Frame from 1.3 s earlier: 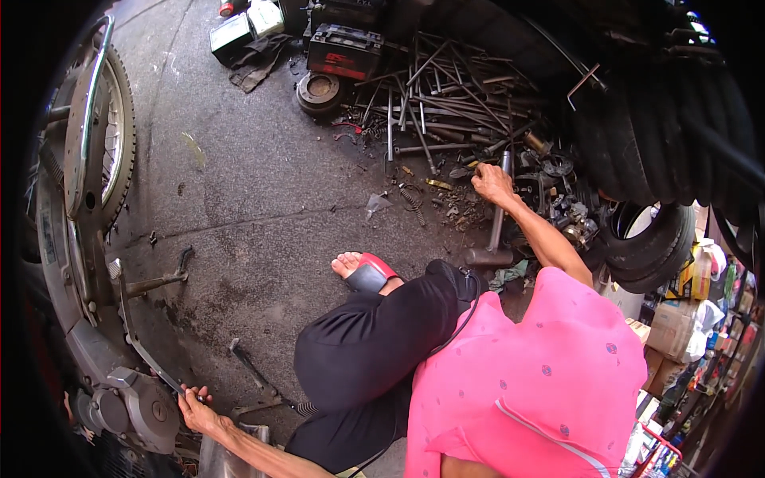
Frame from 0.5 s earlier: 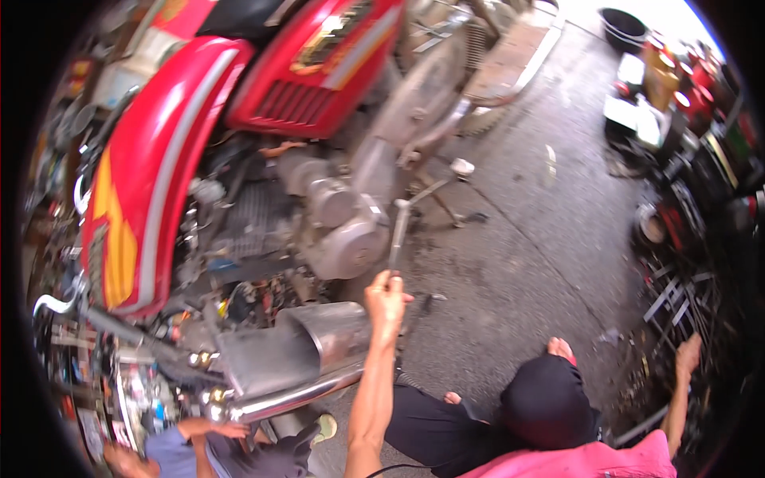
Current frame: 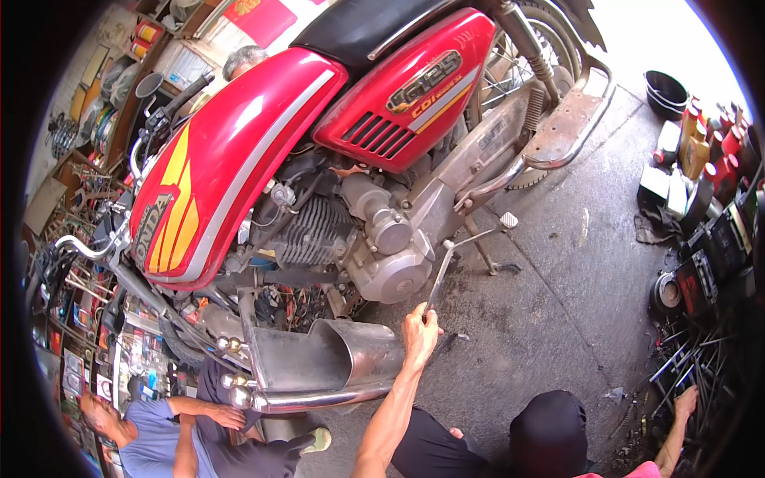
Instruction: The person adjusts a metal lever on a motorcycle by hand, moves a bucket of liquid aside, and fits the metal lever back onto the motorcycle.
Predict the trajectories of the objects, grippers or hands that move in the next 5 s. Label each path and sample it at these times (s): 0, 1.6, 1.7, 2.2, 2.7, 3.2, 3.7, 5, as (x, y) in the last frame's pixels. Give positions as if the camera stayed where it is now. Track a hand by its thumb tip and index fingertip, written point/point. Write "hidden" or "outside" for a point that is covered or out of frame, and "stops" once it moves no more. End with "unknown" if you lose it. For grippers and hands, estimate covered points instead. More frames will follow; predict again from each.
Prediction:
metal gear shift lever: (451, 247) (465, 243) (475, 234) (472, 239) (450, 240) (444, 243) (440, 242) (430, 242)
left hand: (433, 311)/(433, 306) (451, 307)/(440, 299) (457, 303)/(446, 294) (462, 309)/(450, 300) (440, 309)/(432, 304) (430, 313)/(419, 305) (423, 301)/(416, 310) (417, 303)/(411, 305)
right hand: (684, 400)/(696, 387) (616, 407)/(626, 410) (610, 400)/(621, 404) (593, 401)/(604, 407) (568, 393)/(576, 402) (552, 384)/(556, 403) (550, 383)/(551, 400) (547, 382)/(546, 399)

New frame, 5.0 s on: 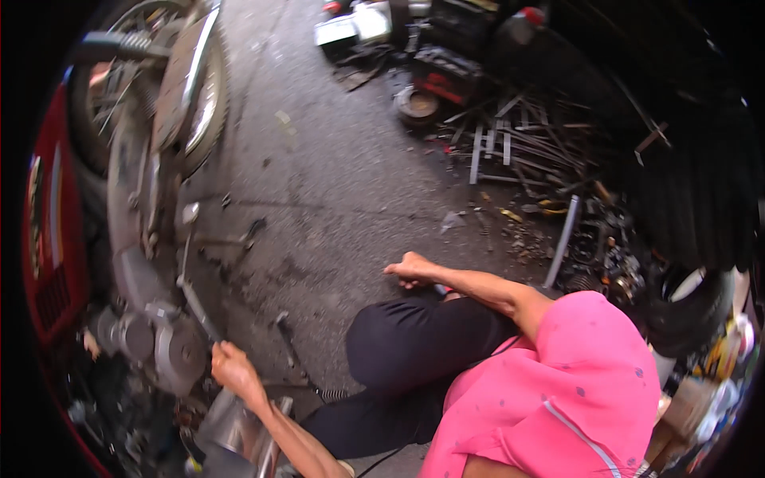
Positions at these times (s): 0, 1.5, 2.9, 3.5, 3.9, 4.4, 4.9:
metal gear shift lever: (184, 282) (183, 274) (212, 282) (77, 262) (77, 262) hidden hidden
left hand: (223, 342)/(224, 346) (221, 339)/(225, 345) (250, 351)/(253, 352) (69, 374)/(64, 315) unknown
right hand: (389, 270)/(405, 281) (391, 267)/(403, 280) (475, 228)/(494, 195) (711, 200)/(709, 216) unknown

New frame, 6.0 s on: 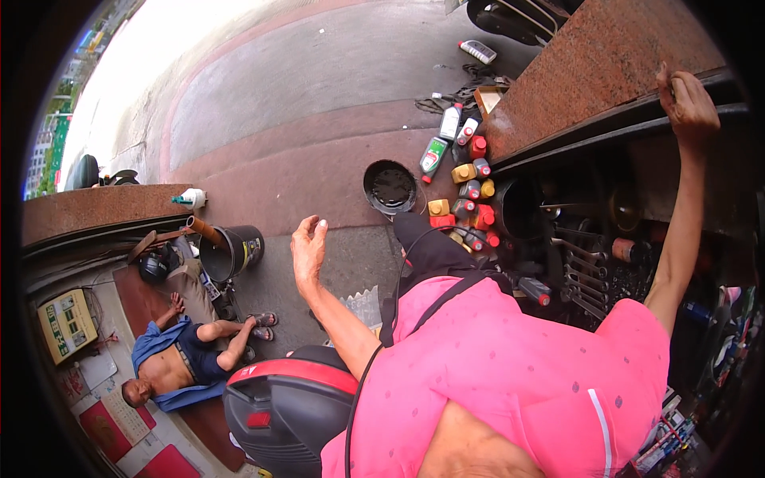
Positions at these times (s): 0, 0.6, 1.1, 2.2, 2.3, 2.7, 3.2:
black bucket with wire handle: (390, 188) (390, 188) (390, 188) (390, 188) (369, 135) (385, 116) (383, 157)
left hand: (324, 223)/(316, 217) (316, 197)/(310, 192) (319, 144)/(317, 142) (312, 73)/(310, 69) (300, 67)/(298, 64) (294, 42)/(294, 41) (310, 64)/(312, 61)
right hand: (667, 69)/(678, 82) (671, 73)/(681, 87) (557, 74)/(567, 85) (410, 137)/(415, 145) (401, 141)/(408, 150) (381, 104)/(380, 111) (377, 137)/(375, 144)

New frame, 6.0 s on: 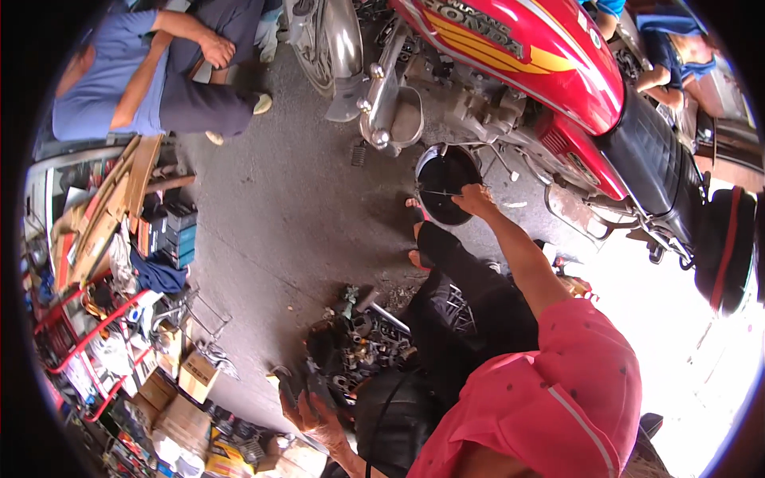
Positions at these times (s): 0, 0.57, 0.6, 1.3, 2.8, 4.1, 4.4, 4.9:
left hand: (312, 397)/(306, 394) (329, 264)/(324, 255) (326, 254)/(321, 244) (363, 162)/(356, 140) (361, 166)/(358, 149) (442, 164)/(445, 140) (456, 143)/(449, 119) (460, 138)/(449, 121)
right hand: (454, 201)/(467, 198) (452, 202)/(467, 201) (454, 204)/(468, 202) (449, 232)/(465, 236) (485, 190)/(491, 193) (503, 159)/(512, 168) stops

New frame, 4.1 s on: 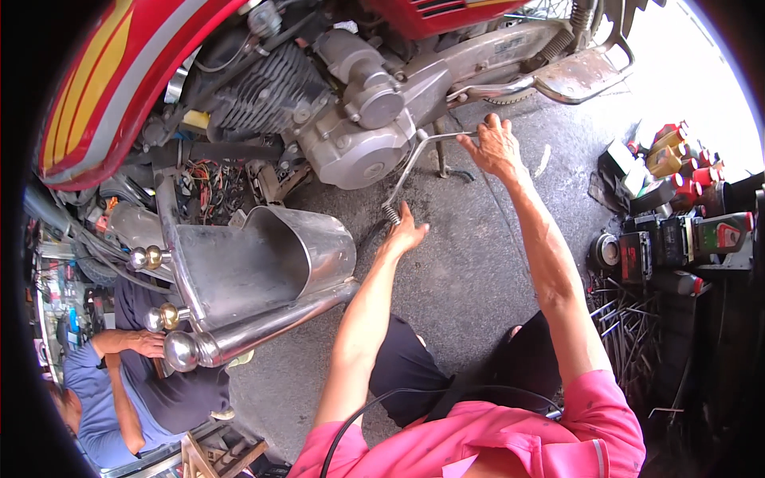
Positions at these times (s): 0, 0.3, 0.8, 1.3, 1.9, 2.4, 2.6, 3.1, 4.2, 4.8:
left hand: (430, 230)/(404, 205) (415, 193)/(381, 183) (410, 184)/(382, 185) (435, 187)/(402, 168) (412, 196)/(386, 175) (425, 196)/(394, 171) (432, 204)/(410, 170) (445, 244)/(436, 218) (401, 219)/(392, 203) (402, 211)/(389, 206)
right hand: (461, 140)/(484, 136) (464, 141)/(488, 139) (462, 140)/(486, 139) (461, 142)/(484, 142) (460, 141)/(484, 139) (460, 142)/(483, 140) (459, 141)/(482, 139) (479, 170)/(492, 146) (483, 246)/(496, 234) (486, 242)/(499, 232)

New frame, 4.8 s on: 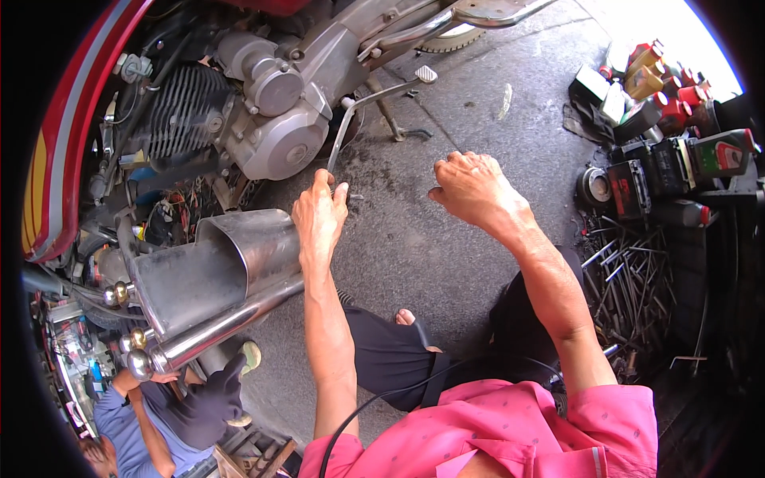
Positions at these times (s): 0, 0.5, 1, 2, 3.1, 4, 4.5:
metal gear shift lever: (351, 106) (355, 106) (358, 105) (359, 101) (354, 107) (370, 102) (370, 103)
left hand: (342, 186)/(328, 184) (344, 187)/(325, 181) (351, 192)/(329, 187) (348, 190)/(327, 177) (331, 196)/(318, 194) (352, 193)/(332, 182) (351, 196)/(329, 181)
right hand: (435, 198)/(450, 184) (440, 191)/(458, 175) (469, 165)/(485, 151) (456, 135)/(465, 105) (390, 118)/(393, 78) (402, 89)/(420, 82) (407, 86)/(419, 82)

